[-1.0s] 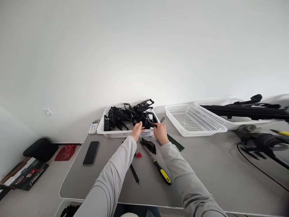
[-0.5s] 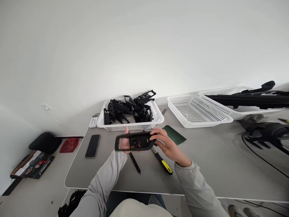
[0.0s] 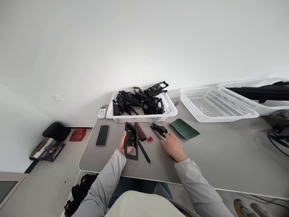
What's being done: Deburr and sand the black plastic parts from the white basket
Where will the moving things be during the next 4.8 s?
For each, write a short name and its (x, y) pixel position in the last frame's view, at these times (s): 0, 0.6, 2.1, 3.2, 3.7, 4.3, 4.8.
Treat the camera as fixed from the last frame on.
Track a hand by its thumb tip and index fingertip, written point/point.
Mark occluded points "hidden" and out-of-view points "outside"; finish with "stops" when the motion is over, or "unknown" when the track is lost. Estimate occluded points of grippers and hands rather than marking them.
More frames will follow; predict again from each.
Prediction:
long thin black caliper tool: (143, 150) (143, 150) (138, 144) (140, 143) (141, 143) (141, 143) (139, 156)
metal file with yellow-black handle: (163, 141) (163, 143) (149, 141) stops
left hand: (127, 130)/(134, 132) (122, 130)/(131, 131) (126, 134)/(135, 135) (125, 133)/(135, 137) stops
right hand: (161, 140)/(161, 135) (164, 146)/(162, 143) (138, 145)/(143, 146) (145, 145)/(142, 142) (145, 146)/(143, 140) (146, 146)/(143, 141) (142, 157)/(147, 159)

